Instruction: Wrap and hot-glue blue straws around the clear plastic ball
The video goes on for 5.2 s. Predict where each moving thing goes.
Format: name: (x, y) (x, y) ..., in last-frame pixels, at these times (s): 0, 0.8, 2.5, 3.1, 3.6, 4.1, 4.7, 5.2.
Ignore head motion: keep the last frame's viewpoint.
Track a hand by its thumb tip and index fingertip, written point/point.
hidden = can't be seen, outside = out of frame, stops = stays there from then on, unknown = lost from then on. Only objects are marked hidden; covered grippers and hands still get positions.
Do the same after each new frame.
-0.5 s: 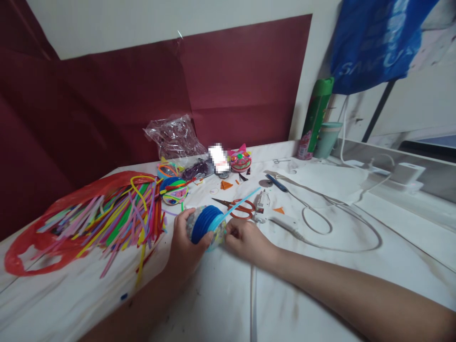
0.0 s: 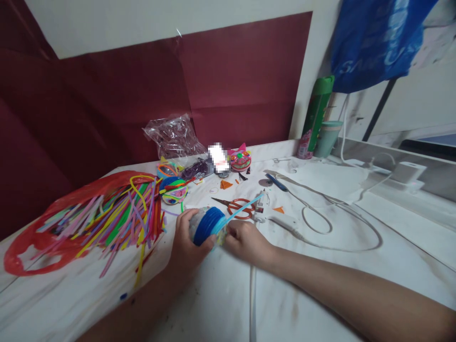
clear plastic ball wrapped in blue straws: (208, 226) (206, 228) (201, 222) (195, 218) (201, 223) (203, 227) (207, 228) (211, 231)
left hand: (210, 233)/(197, 212) (205, 228)/(194, 210) (187, 214)/(189, 210) (182, 211)/(185, 203) (189, 222)/(186, 213) (200, 225)/(193, 211) (207, 232)/(197, 212) (200, 223)/(201, 212)
right hand: (230, 238)/(233, 240) (229, 236)/(232, 241) (234, 215)/(232, 217) (250, 191)/(247, 192) (240, 203)/(240, 206) (227, 229)/(220, 231) (227, 227)/(221, 224) (227, 226)/(225, 229)

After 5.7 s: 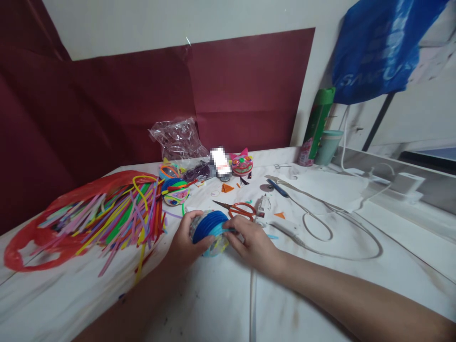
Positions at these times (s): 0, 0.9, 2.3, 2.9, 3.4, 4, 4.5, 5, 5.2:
clear plastic ball wrapped in blue straws: (210, 232) (210, 229) (202, 224) (199, 222) (200, 223) (207, 225) stops
white hot glue gun: (264, 208) (264, 208) (264, 208) (264, 207) (268, 191) (240, 226) stops
left hand: (212, 235)/(202, 214) (210, 236)/(198, 211) (198, 220)/(194, 208) (194, 217)/(191, 207) (194, 219)/(191, 208) (203, 225)/(196, 210) stops
right hand: (228, 233)/(224, 233) (230, 231)/(226, 234) (260, 185)/(256, 182) (275, 223)/(272, 222) (269, 200)/(265, 202) (249, 242)/(244, 248) (250, 241)/(248, 250) stops

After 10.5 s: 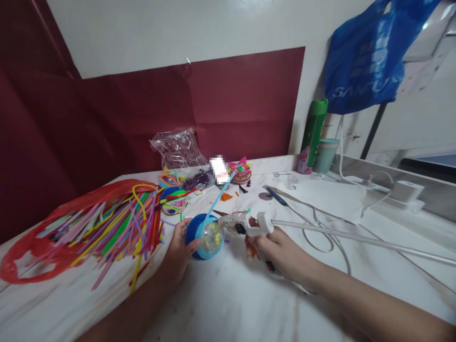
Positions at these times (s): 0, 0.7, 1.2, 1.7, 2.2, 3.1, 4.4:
clear plastic ball wrapped in blue straws: (204, 237) (201, 235) (210, 240) (213, 244) (214, 244) (213, 247) (212, 249)
white hot glue gun: (247, 224) (260, 222) (265, 220) stops
left hand: (201, 237)/(193, 221) (197, 235)/(189, 220) (211, 251)/(200, 223) (215, 259)/(204, 226) (216, 259)/(206, 226) (215, 259)/(205, 227) (215, 255)/(204, 230)
right hand: (252, 240)/(252, 257) (270, 231)/(271, 230) (242, 240)/(232, 230) (232, 246)/(231, 250) (231, 247)/(231, 249) (233, 250)/(232, 253) (232, 255)/(231, 257)

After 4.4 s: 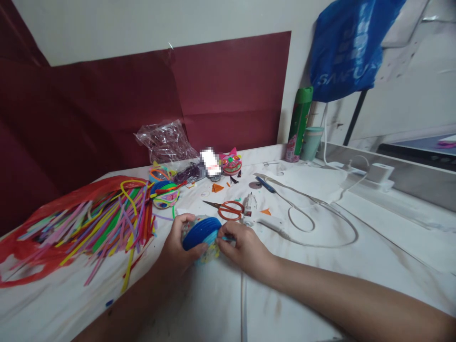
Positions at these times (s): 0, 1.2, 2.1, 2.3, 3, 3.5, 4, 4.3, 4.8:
clear plastic ball wrapped in blue straws: (202, 237) (200, 235) (202, 234) (203, 234) (204, 235) (204, 236) (200, 235) (191, 228) (186, 225)
left hand: (205, 243)/(194, 220) (204, 241)/(193, 218) (205, 241)/(191, 217) (206, 242)/(193, 217) (208, 242)/(197, 217) (208, 244)/(196, 218) (199, 234)/(189, 216) (181, 219)/(182, 211) (172, 216)/(182, 213)
right hand: (222, 242)/(220, 243) (221, 239)/(220, 240) (221, 238)/(221, 240) (221, 237)/(222, 240) (221, 237)/(223, 239) (220, 240)/(221, 240) (230, 221)/(227, 219) (249, 208)/(242, 210) (237, 220)/(231, 223)

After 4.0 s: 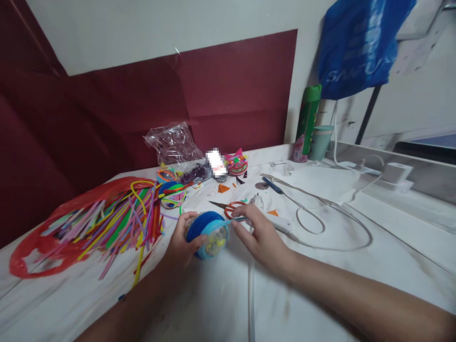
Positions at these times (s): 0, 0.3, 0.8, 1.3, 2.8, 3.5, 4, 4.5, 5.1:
clear plastic ball wrapped in blue straws: (207, 234) (198, 227) (194, 224) (192, 224) (192, 227) (195, 226) stops
white hot glue gun: (258, 203) (258, 203) (258, 203) (258, 203) (249, 214) (240, 218) (231, 222) (216, 216) (219, 213)
left hand: (206, 233)/(196, 216) (188, 218)/(189, 210) (180, 215)/(189, 212) (179, 214)/(186, 213) (192, 228)/(182, 211) (193, 228)/(187, 213) (193, 228)/(188, 212) stops
right hand: (237, 221)/(233, 219) (255, 208)/(249, 210) (243, 220)/(238, 223) (240, 225)/(237, 229) (267, 223)/(265, 223) unknown

